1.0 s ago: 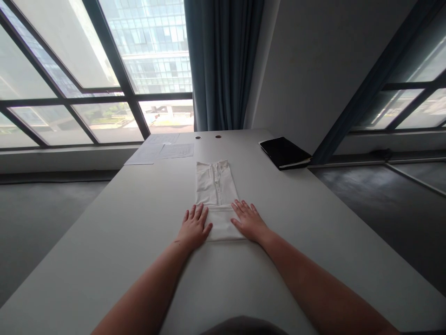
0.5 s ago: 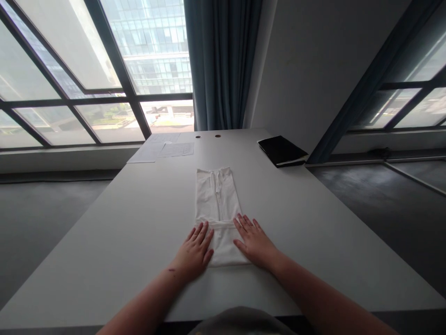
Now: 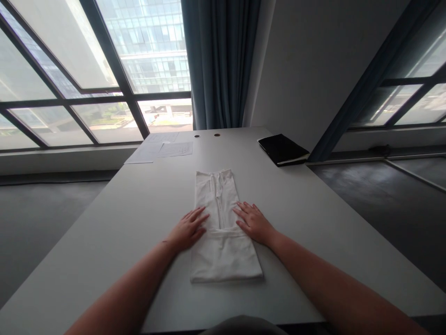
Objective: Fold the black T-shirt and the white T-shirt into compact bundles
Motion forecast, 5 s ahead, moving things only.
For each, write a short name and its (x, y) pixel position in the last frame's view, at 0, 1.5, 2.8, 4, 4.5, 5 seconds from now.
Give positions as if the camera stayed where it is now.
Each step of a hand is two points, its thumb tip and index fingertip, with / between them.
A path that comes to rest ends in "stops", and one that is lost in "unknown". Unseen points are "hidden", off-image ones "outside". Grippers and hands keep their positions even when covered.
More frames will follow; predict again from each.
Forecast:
white T-shirt: (222, 226) (223, 233) (223, 237) (221, 232) (221, 229) (227, 242)
left hand: (204, 230)/(209, 216) (199, 208)/(199, 196) (207, 199)/(202, 189) (193, 265)/(207, 256) (188, 263)/(203, 252) (195, 260)/(199, 258)
right hand: (237, 222)/(233, 210) (240, 201)/(234, 188) (229, 194)/(229, 185) (255, 263)/(237, 256) (247, 253)/(243, 255) (259, 248)/(260, 259)

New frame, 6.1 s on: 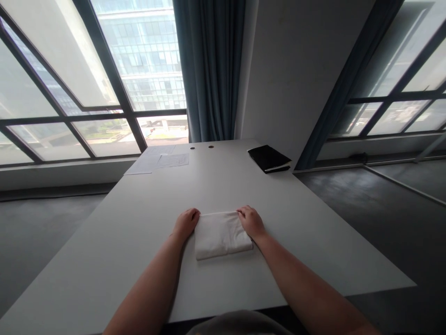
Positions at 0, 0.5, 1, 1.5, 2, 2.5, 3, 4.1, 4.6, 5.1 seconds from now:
white T-shirt: (222, 234) (222, 233) (221, 234) (221, 247) (217, 253) (217, 253) (218, 250) (218, 248) (223, 240) (230, 217)
left hand: (198, 212)/(199, 215) (223, 225)/(221, 213) (204, 224)/(205, 214) (208, 222)/(204, 226) (218, 220)/(215, 224) (215, 219)/(217, 220) (210, 221)/(210, 224) (207, 222)/(207, 228) (201, 219)/(201, 224) (192, 214)/(191, 220)
right hand: (240, 212)/(236, 212) (227, 225)/(225, 213) (234, 220)/(236, 208) (233, 220)/(229, 218) (228, 221)/(226, 217) (226, 236)/(219, 231) (228, 233)/(219, 220) (230, 231)/(222, 220) (236, 225)/(229, 214) (244, 213)/(241, 201)

